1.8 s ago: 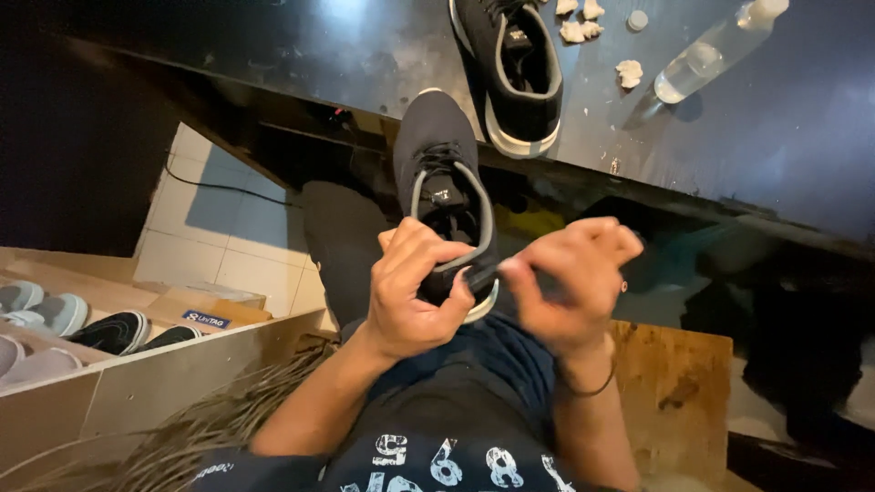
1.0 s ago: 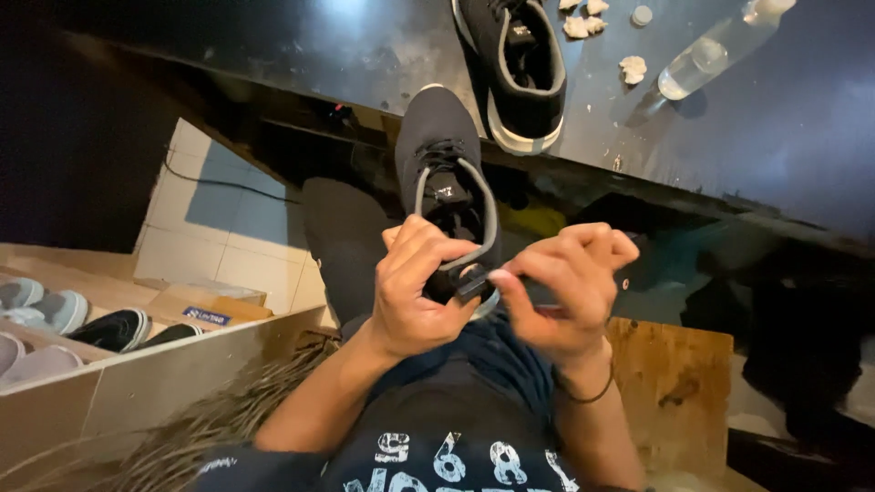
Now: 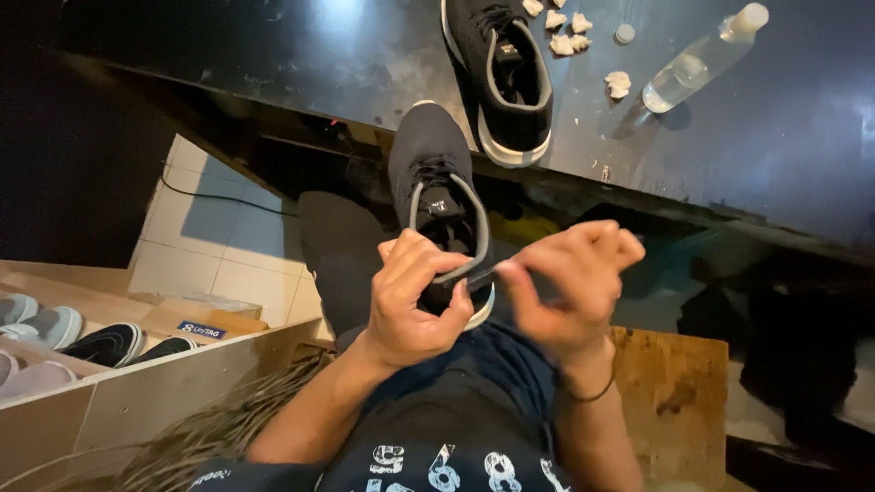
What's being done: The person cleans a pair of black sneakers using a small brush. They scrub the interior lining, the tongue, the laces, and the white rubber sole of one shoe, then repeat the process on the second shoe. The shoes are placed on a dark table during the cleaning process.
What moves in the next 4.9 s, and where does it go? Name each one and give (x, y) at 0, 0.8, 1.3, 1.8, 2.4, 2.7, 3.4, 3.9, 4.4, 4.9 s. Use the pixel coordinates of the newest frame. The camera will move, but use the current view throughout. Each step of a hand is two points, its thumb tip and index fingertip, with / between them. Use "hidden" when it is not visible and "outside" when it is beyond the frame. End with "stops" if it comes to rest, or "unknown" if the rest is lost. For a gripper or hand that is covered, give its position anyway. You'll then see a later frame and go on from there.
small black brush: (505, 271) (509, 268) (527, 254) (524, 258) (508, 263) (515, 259) (506, 268) (486, 283) (478, 286) (501, 272)
right hand: (502, 260)/(511, 268) (508, 257)/(515, 266) (523, 244)/(531, 251) (524, 248)/(529, 256) (509, 258)/(517, 263) (515, 249)/(520, 256) (504, 259)/(509, 266) (487, 276)/(493, 281) (478, 279)/(485, 283) (503, 265)/(506, 269)

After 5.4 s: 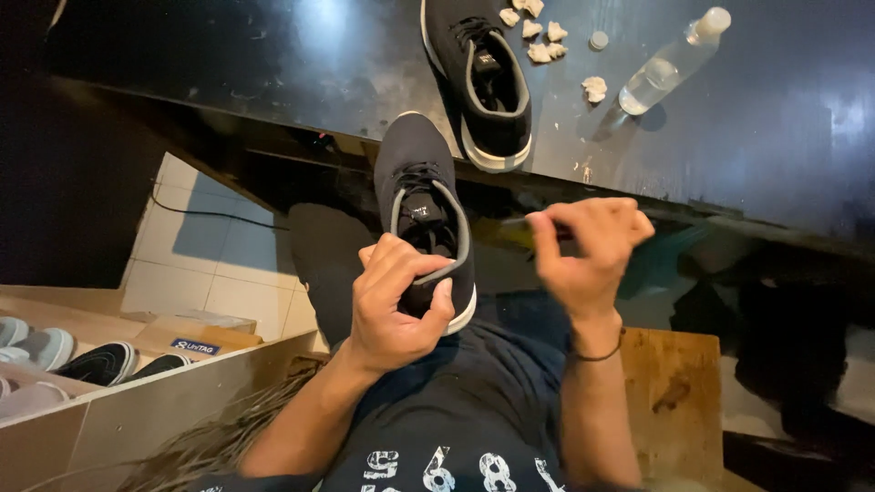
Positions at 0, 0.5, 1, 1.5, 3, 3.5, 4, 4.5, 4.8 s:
black sneaker with white sole: (422, 215) (423, 213) (394, 220) (406, 221) (525, 209) (513, 211) (516, 214) (506, 206) (496, 208)
small black brush: (536, 220) (482, 263) (535, 228) (460, 224) hidden hidden (632, 195) stops
left hand: (448, 277)/(451, 268) (450, 278)/(457, 267) (359, 259)/(382, 250) (379, 255)/(397, 256) (414, 291)/(425, 282) (454, 291)/(463, 263) (461, 296)/(445, 302) (457, 287)/(440, 294) (449, 285)/(438, 291)
right hand: (535, 209)/(538, 219) (489, 246)/(495, 264) (546, 216)/(551, 233) (461, 209)/(470, 228) (521, 249)/(556, 187) (513, 259)/(534, 204) (603, 214)/(574, 196) (522, 210)/(591, 208) (545, 208)/(596, 212)

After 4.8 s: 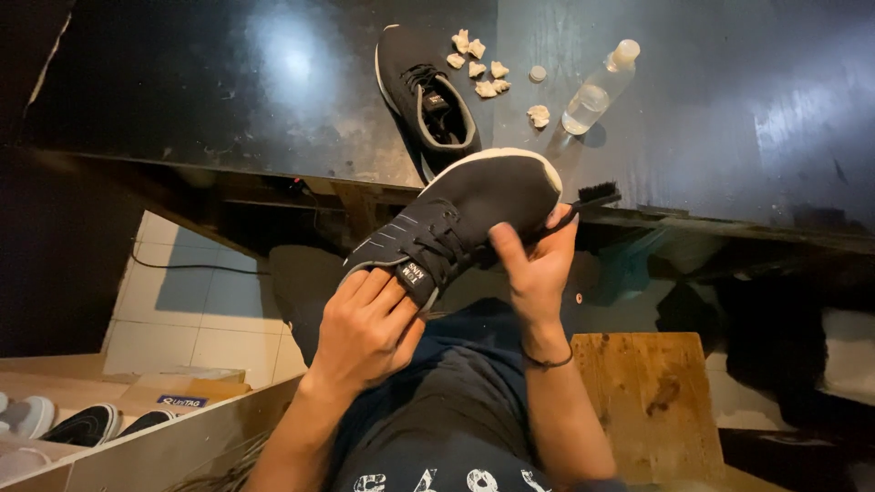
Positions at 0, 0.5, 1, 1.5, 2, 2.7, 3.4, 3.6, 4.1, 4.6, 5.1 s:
black sneaker with white sole: (455, 230) (447, 234) (428, 248) (412, 255) (396, 258) (383, 267) (385, 267) (380, 264) (375, 274) (383, 270) (392, 266)
small black brush: (574, 208) (596, 220) (561, 244) (561, 238) (548, 238) (534, 244) (479, 261) (465, 269) (438, 266) (433, 265) (436, 256)
left hand: (419, 304)/(409, 311) (403, 299)/(402, 308) (410, 270)/(416, 252) (419, 286)/(420, 271) (432, 286)/(423, 280) (435, 302)/(420, 289) (386, 293)/(385, 334) (392, 297)/(394, 325) (400, 299)/(403, 322) (419, 289)/(412, 329) (428, 297)/(408, 334)
right hand: (500, 226)/(544, 226) (534, 215)/(560, 229) (466, 235)/(542, 242) (471, 240)/(536, 249) (455, 231)/(531, 236) (459, 233)/(525, 219) (481, 251)/(487, 264) (444, 262)/(459, 263) (433, 264)/(447, 270) (435, 260)/(445, 270) (443, 238)/(443, 257)

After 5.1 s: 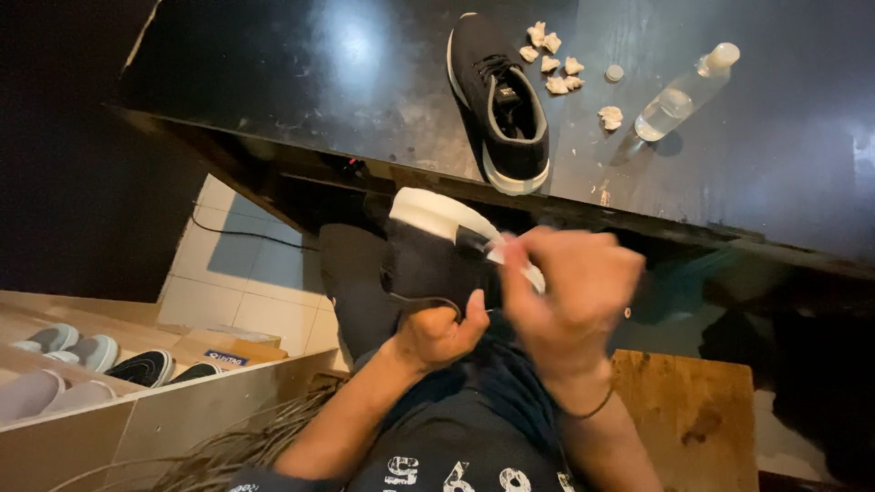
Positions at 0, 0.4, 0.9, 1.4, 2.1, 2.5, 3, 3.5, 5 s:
black sneaker with white sole: (448, 256) (455, 250) (457, 248) (434, 217) (407, 164) (393, 119) (412, 104) stops
black sneaker with white sole: (499, 100) (499, 100) (499, 100) (499, 100) (499, 100) (499, 100) (519, 82) (531, 272) (486, 273)
small black brush: (500, 250) (528, 231) (540, 208) (546, 275) (529, 238) (572, 158) (589, 177) (672, 245) (589, 249)
left hand: (480, 290)/(454, 325) (494, 294)/(459, 322) (487, 295)/(453, 320) (423, 245)/(422, 227) (399, 156)/(390, 170) (402, 52)/(366, 63) (428, 23)/outside (598, 266)/(536, 250) (535, 214)/(504, 236)
right hand: (510, 233)/(508, 252) (525, 220)/(544, 240) (543, 199)/(557, 224) (546, 257)/(560, 276) (530, 224)/(542, 239) (513, 192)/(571, 145) (537, 194)/(579, 164) (629, 291)/(609, 228) (590, 235)/(600, 251)

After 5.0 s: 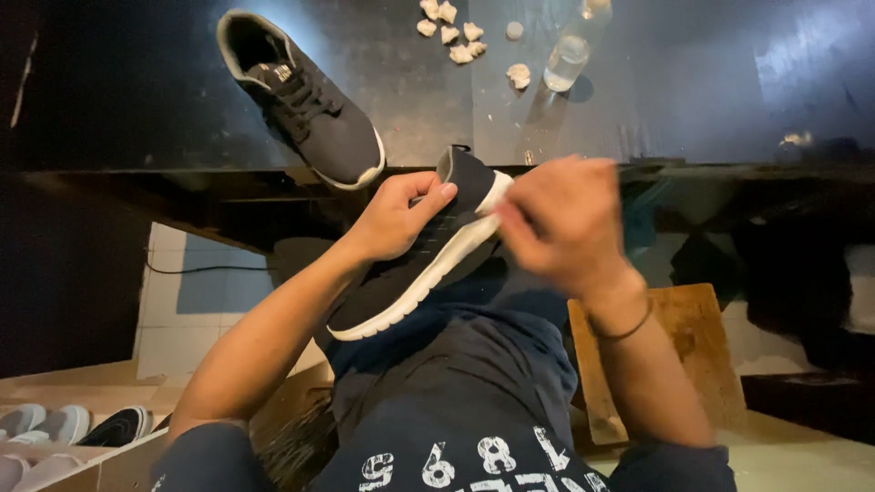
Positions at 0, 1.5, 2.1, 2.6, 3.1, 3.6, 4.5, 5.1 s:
black sneaker with white sole: (421, 253) (439, 264) (434, 260) (464, 256) (433, 196) (421, 187) (447, 180) (427, 142)
small black brush: (499, 208) (546, 168) (536, 167) (543, 275) (499, 297) (500, 182) (474, 218) (448, 222)
left hand: (451, 185)/(427, 213) (453, 269)/(406, 266) (449, 274)/(401, 277) (450, 301)/(435, 284) (410, 219)/(397, 250) (315, 239)/(452, 223) (329, 285)/(460, 231) (391, 292)/(430, 243)
right hand: (497, 194)/(510, 208) (533, 156)/(555, 137) (528, 155)/(544, 141) (472, 297)/(488, 210) (517, 383)/(491, 262) (503, 170)/(526, 181) (476, 200)/(490, 220) (449, 210)/(471, 218)

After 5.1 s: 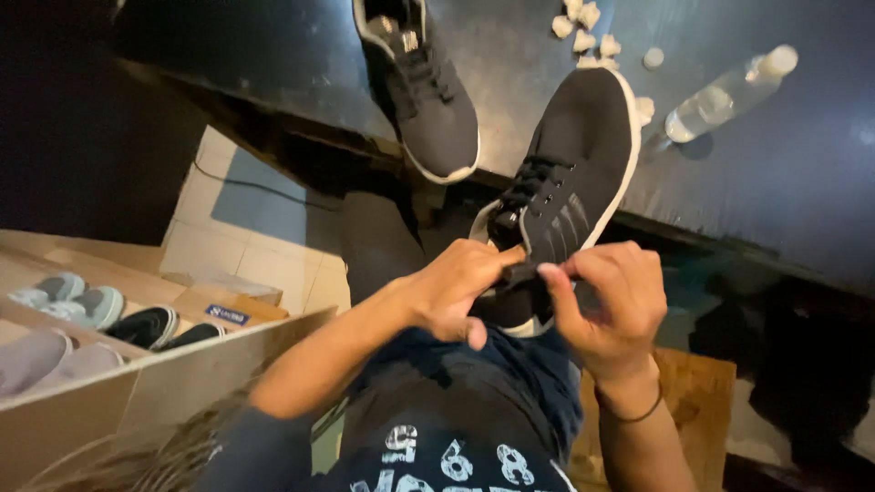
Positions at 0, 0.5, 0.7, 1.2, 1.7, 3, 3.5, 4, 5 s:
black sneaker with white sole: (563, 198) (589, 120) (574, 95) (547, 92) (550, 104) (581, 140) (573, 151) (537, 165) (528, 167)
small black brush: (544, 272) (683, 185) (623, 156) (566, 135) (634, 102) (726, 111) (716, 133) (681, 157) (605, 144)
left hand: (481, 339)/(512, 279) (496, 277)/(509, 228) (481, 257)/(505, 212) (477, 219)/(488, 193) (495, 255)/(504, 194) (534, 264)/(523, 209) (526, 177)/(538, 159) (492, 199)/(506, 234) (535, 137)/(553, 185)
right hand: (550, 261)/(569, 277) (697, 145)/(703, 171) (631, 139)/(645, 180) (571, 123)/(585, 150) (642, 91)/(655, 111) (632, 127)/(668, 109) (636, 134)/(661, 118) (721, 168)/(653, 184) (611, 133)/(622, 154)

